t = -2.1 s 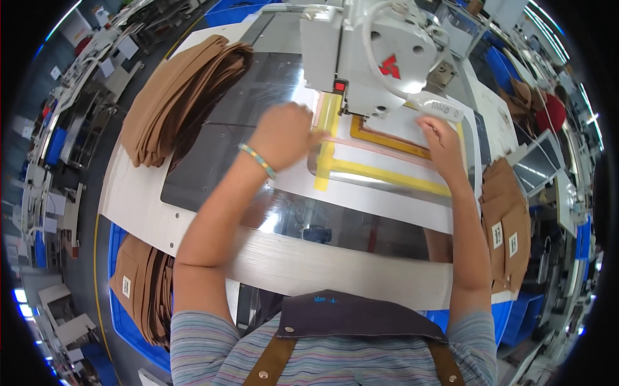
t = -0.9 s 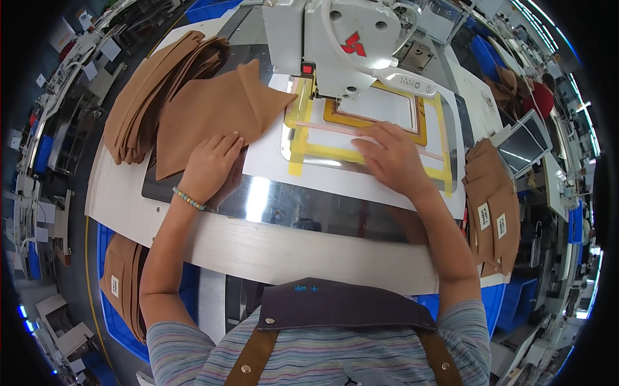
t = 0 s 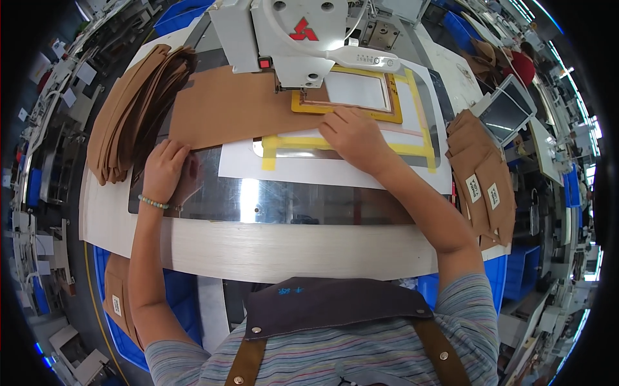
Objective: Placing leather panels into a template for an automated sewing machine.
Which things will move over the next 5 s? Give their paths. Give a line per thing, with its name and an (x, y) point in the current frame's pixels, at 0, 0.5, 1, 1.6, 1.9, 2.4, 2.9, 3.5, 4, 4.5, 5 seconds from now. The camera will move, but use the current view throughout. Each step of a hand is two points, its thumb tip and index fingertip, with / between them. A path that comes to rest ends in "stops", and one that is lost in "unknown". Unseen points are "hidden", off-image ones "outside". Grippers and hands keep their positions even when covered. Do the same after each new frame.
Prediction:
large brown panel: (247, 106) (346, 90) (353, 92) (349, 92) (344, 93) (349, 95) (350, 95) (346, 94) (328, 93) (346, 94) (358, 90)
brown pocket piece with label: (496, 193) (496, 193) (496, 193) (496, 193) (496, 193) (496, 193) (496, 193) (490, 189) (370, 89) (334, 90) (343, 90)
left hand: (183, 157)/(185, 147) (272, 124)/(283, 115) (263, 133)/(271, 111) (269, 134)/(275, 110) (265, 133)/(267, 111) (264, 133)/(264, 116) (256, 129)/(259, 111) (257, 133)/(261, 113) (247, 101)/(247, 87) (278, 94)/(280, 87) (287, 88)/(304, 78)
right hand: (329, 136)/(326, 133) (417, 132)/(417, 131) (409, 145)/(416, 129) (408, 145)/(418, 128) (411, 145)/(421, 127) (409, 146)/(420, 129) (493, 174)/(497, 166) (491, 190)/(494, 186) (381, 79)/(376, 74) (337, 91)/(330, 87) (322, 106)/(301, 103)

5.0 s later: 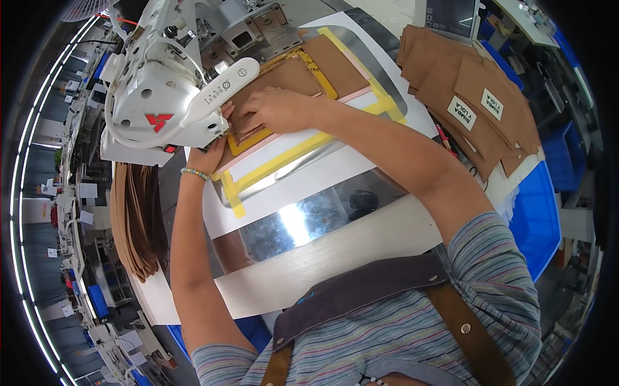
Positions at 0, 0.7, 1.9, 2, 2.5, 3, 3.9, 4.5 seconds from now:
large brown panel: (282, 87) (287, 82) (287, 112) (285, 118) (294, 134) (289, 136) (281, 139) (262, 149)
brown pocket piece with label: (271, 96) (276, 92) (282, 113) (280, 118) (287, 132) (288, 132) (282, 137) (256, 149)
left hand: (226, 128)/(234, 109) (226, 129)/(225, 116) (204, 145)/(207, 140) (203, 154)/(205, 147) (213, 170)/(215, 158) (258, 169)/(261, 148) (272, 162)/(267, 140) (276, 162)/(274, 139)
right hand: (263, 123)/(244, 134) (267, 119)/(251, 131) (260, 116)/(242, 120) (259, 120)/(241, 125) (265, 136)/(254, 139) (335, 107)/(317, 98) (331, 110)/(313, 101) (306, 122)/(289, 117)

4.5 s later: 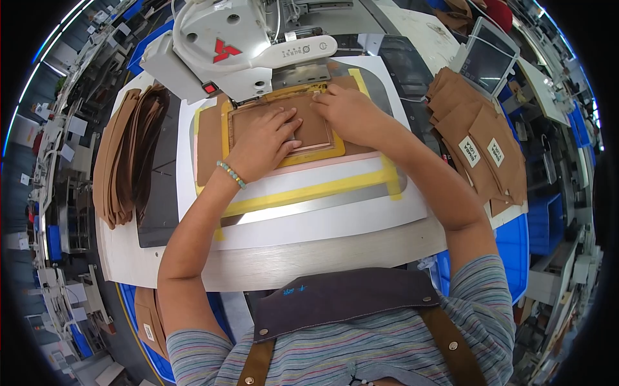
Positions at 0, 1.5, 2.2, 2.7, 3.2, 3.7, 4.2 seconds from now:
large brown panel: (285, 127) (234, 141) (231, 138) (228, 129) (225, 112) (232, 101) (235, 104)
brown pocket piece with label: (280, 125) (227, 141) (223, 139) (220, 132) (221, 113) (232, 102) (225, 109)
left hand: (295, 143)/(299, 122) (247, 168)/(252, 145) (258, 170)/(265, 145) (257, 155)/(265, 132) (258, 130)/(266, 112) (214, 118)/(218, 108) (180, 130)/(176, 118)
right hand: (332, 117)/(317, 108) (288, 157)/(272, 151) (292, 160)/(274, 154) (290, 154)/(272, 143) (300, 124)/(291, 116) (301, 125)/(292, 119) (318, 102)/(309, 93)

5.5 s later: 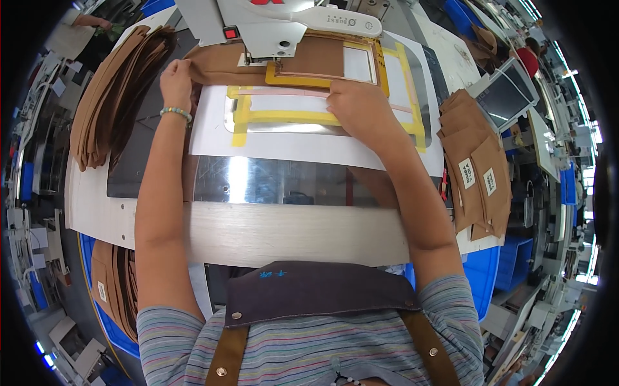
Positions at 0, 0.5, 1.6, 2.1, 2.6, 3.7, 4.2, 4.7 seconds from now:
large brown panel: (266, 60) (75, 198) (111, 280) stops
brown pocket piece with label: (257, 58) (73, 203) hidden (109, 291) stops
left hand: (192, 60)/(190, 70) (48, 252)/(51, 265) (93, 274)/(90, 271) (226, 116)/(232, 103) (284, 106)/(275, 102) (278, 109)/(270, 81) stops
right hand: (332, 107)/(336, 105) (338, 94)/(339, 92) (323, 102)/(320, 97) (321, 104)/(319, 100) (322, 96)/(321, 91) (319, 72)/(329, 74) (322, 74)/(328, 73) (365, 76)/(363, 74)

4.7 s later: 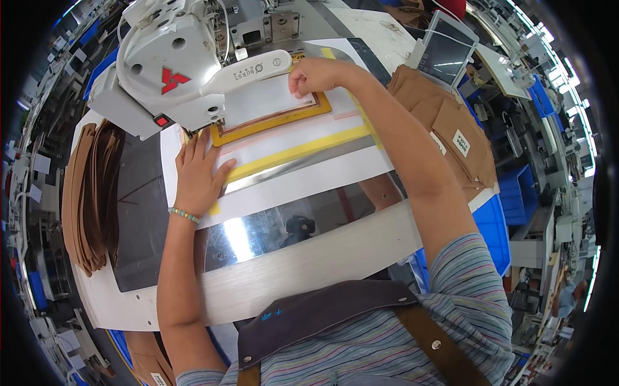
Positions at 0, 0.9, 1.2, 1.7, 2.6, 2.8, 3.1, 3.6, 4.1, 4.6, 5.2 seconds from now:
large brown panel with white sticker: (77, 193) (77, 193) (77, 193) (77, 193) (82, 188) (83, 184) (85, 172) (92, 210) (150, 200) (150, 196) (150, 194)
left hand: (230, 162)/(217, 141) (229, 162)/(217, 141) (230, 162)/(217, 142) (232, 162)/(213, 138) (72, 195)/(71, 186) (74, 191)/(74, 183) (74, 185)/(75, 183) (99, 199)/(98, 191) (141, 262)/(136, 251) (123, 274)/(122, 268) (121, 275)/(119, 269)
right hand: (298, 98)/(296, 95) (308, 96)/(310, 98) (289, 82)/(293, 86) (248, 118)/(239, 115) outside outside (369, 327)/(370, 346) (270, 219)/(258, 223) (229, 195)/(213, 188) (217, 205)/(213, 203) (212, 192)/(208, 192)

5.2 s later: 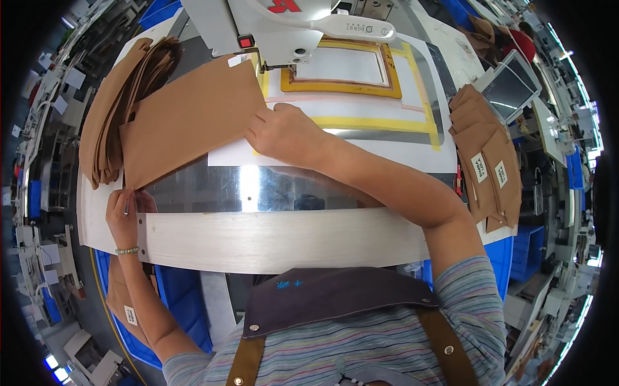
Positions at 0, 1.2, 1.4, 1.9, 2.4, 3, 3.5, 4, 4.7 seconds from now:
large brown panel with white sticker: (193, 118) (348, 68) (345, 68) (344, 68) (339, 68) (349, 70) (343, 71) (342, 70) (352, 72)
brown pocket piece with label: (504, 172) (504, 172) (504, 172) (504, 172) (504, 172) (504, 172) (504, 172) (502, 102) (328, 66)
left hand: (129, 195)/(129, 189) (256, 110)/(262, 90) (257, 114)/(258, 92) (254, 115)/(255, 88) (251, 118)/(254, 93) (246, 116)/(249, 95) (244, 112)/(250, 90) (241, 115)/(247, 93) (261, 86)/(266, 70)
right hand: (262, 134)/(258, 133) (427, 116)/(427, 100) (421, 121)/(419, 101) (417, 123)/(416, 102) (419, 125)/(418, 105) (416, 124)/(415, 105) (513, 152)/(515, 150) (504, 110)/(504, 104) (336, 65)/(331, 63)

